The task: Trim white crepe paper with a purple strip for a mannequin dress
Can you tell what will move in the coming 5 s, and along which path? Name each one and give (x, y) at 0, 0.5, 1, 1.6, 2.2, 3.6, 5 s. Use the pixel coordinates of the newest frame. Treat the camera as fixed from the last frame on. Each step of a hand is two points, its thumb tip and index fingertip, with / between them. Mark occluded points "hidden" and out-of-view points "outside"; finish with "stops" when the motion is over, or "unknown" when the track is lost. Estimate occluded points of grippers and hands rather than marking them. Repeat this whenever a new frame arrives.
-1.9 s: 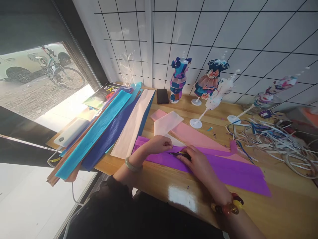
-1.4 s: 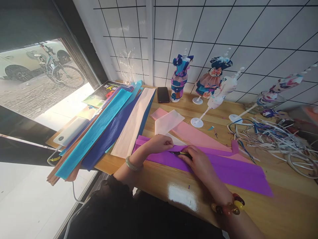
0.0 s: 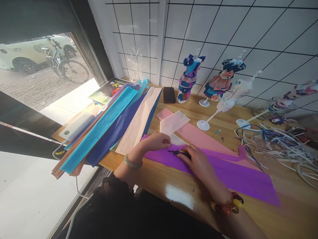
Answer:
left hand: (169, 146)/(170, 147) (170, 147)/(170, 148) (170, 146)/(169, 146) (169, 146)/(171, 147) (168, 146)/(170, 148) (163, 146)/(162, 147) (168, 146)/(165, 148)
right hand: (178, 155)/(180, 153) (180, 155)/(181, 156) (180, 156)/(181, 154) (178, 154)/(180, 152) (174, 153)/(176, 151) (172, 153)/(174, 152) (172, 155)/(176, 154)

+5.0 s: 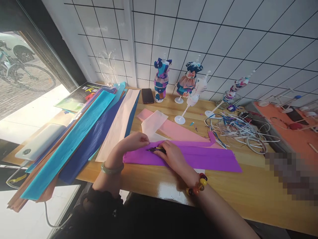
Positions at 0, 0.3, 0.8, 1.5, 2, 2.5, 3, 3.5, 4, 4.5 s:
black and yellow snips: (158, 149) (159, 150) (157, 150) (156, 150) (155, 150) (153, 149) (153, 149) (151, 149) stops
left hand: (149, 144)/(148, 146) (148, 144)/(148, 146) (146, 146)/(145, 148) (146, 146)/(145, 148) (146, 145)/(146, 147) (146, 146)/(146, 147) (145, 145)/(145, 147) (143, 145)/(140, 148) (143, 145)/(138, 148) (141, 145)/(136, 148)
right hand: (154, 151)/(158, 150) (155, 152)/(157, 150) (153, 152)/(155, 150) (153, 152)/(155, 151) (151, 152)/(154, 150) (149, 151)/(153, 150) (149, 151)/(152, 151) (147, 151)/(150, 150) stops

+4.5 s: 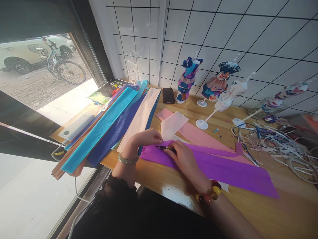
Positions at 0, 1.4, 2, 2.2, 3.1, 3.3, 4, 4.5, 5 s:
black and yellow snips: (168, 148) (165, 148) (163, 148) (164, 149) (163, 149) (163, 150) (156, 149) stops
left hand: (161, 144)/(156, 145) (159, 144)/(156, 145) (159, 143)/(157, 145) (160, 143)/(157, 145) (156, 142)/(152, 144) (154, 144)/(153, 143) unknown
right hand: (165, 149)/(168, 149) (161, 149)/(165, 150) (160, 149)/(163, 148) (162, 150)/(164, 148) (160, 149)/(164, 150) (160, 150)/(164, 150) (154, 149)/(157, 147) stops

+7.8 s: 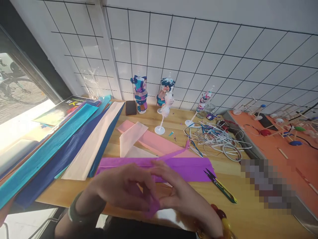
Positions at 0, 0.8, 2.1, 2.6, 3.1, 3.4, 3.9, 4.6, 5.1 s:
narrow purple crepe strip: (164, 158) (176, 178) (170, 162) (174, 164) (151, 177) (148, 175) (164, 174) (163, 181) (163, 180)
black and yellow snips: (221, 187) (217, 182) (195, 182) stops
left hand: (144, 206)/(150, 201) (129, 149)/(131, 147) (134, 157)/(133, 159) (133, 160)/(135, 158) (131, 155)/(135, 148) (132, 150)/(134, 145) (125, 147)/(127, 137) (111, 127)/(115, 126) (108, 127)/(112, 124)
right hand: (154, 208)/(150, 176) (213, 182)/(213, 185) (211, 166)/(209, 163) (201, 169)/(194, 162) (150, 172)/(150, 171) (145, 173)/(147, 176) (156, 159)/(158, 165) (157, 163)/(154, 165) (156, 162)/(155, 164)

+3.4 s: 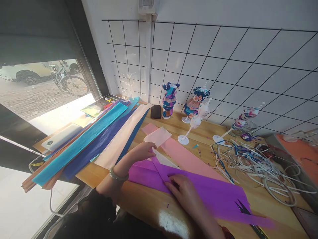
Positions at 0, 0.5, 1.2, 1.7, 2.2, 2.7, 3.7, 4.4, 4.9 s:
narrow purple crepe strip: (169, 184) (188, 189) (184, 196) (185, 194) (188, 198) (228, 190) (248, 210) (241, 210) (226, 190)
white crepe paper sheet: (157, 141) (157, 141) (156, 149) (152, 146) (148, 145) (176, 148) (186, 153) (184, 154) (191, 157)
left hand: (156, 153)/(157, 149) (149, 148)/(151, 140) (140, 127)/(143, 127) (136, 126)/(139, 124) (133, 121)/(136, 119) (144, 129)/(146, 127) (156, 139)/(155, 137) (154, 138)/(153, 134) (172, 156)/(177, 153)
right hand: (167, 181)/(167, 185) (180, 170)/(181, 177) (180, 174)/(176, 175) (179, 173)/(177, 174) (179, 171)/(177, 174) (216, 160)/(215, 165) (231, 170)/(232, 175) (214, 164)/(212, 168) (180, 162)/(178, 166)

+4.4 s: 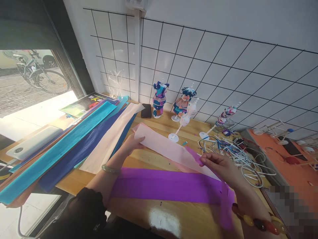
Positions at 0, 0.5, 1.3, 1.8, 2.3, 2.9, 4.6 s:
narrow purple crepe strip: (225, 198) (213, 182) (182, 165) (179, 167) (183, 165) (181, 163) (179, 164)
white crepe paper sheet: (175, 152) (181, 155) stops
left hand: (146, 138)/(144, 134) (164, 154)/(168, 152) (153, 154)/(145, 155) (148, 148)/(141, 150) (146, 147)/(138, 149) (140, 144)/(134, 146) (135, 146)/(133, 145)
right hand: (202, 159)/(200, 163) (172, 159)/(170, 164) (185, 167)/(185, 173) (209, 185)/(205, 187) (229, 185)/(225, 182) (229, 184)/(230, 180) (235, 188)/(233, 189)

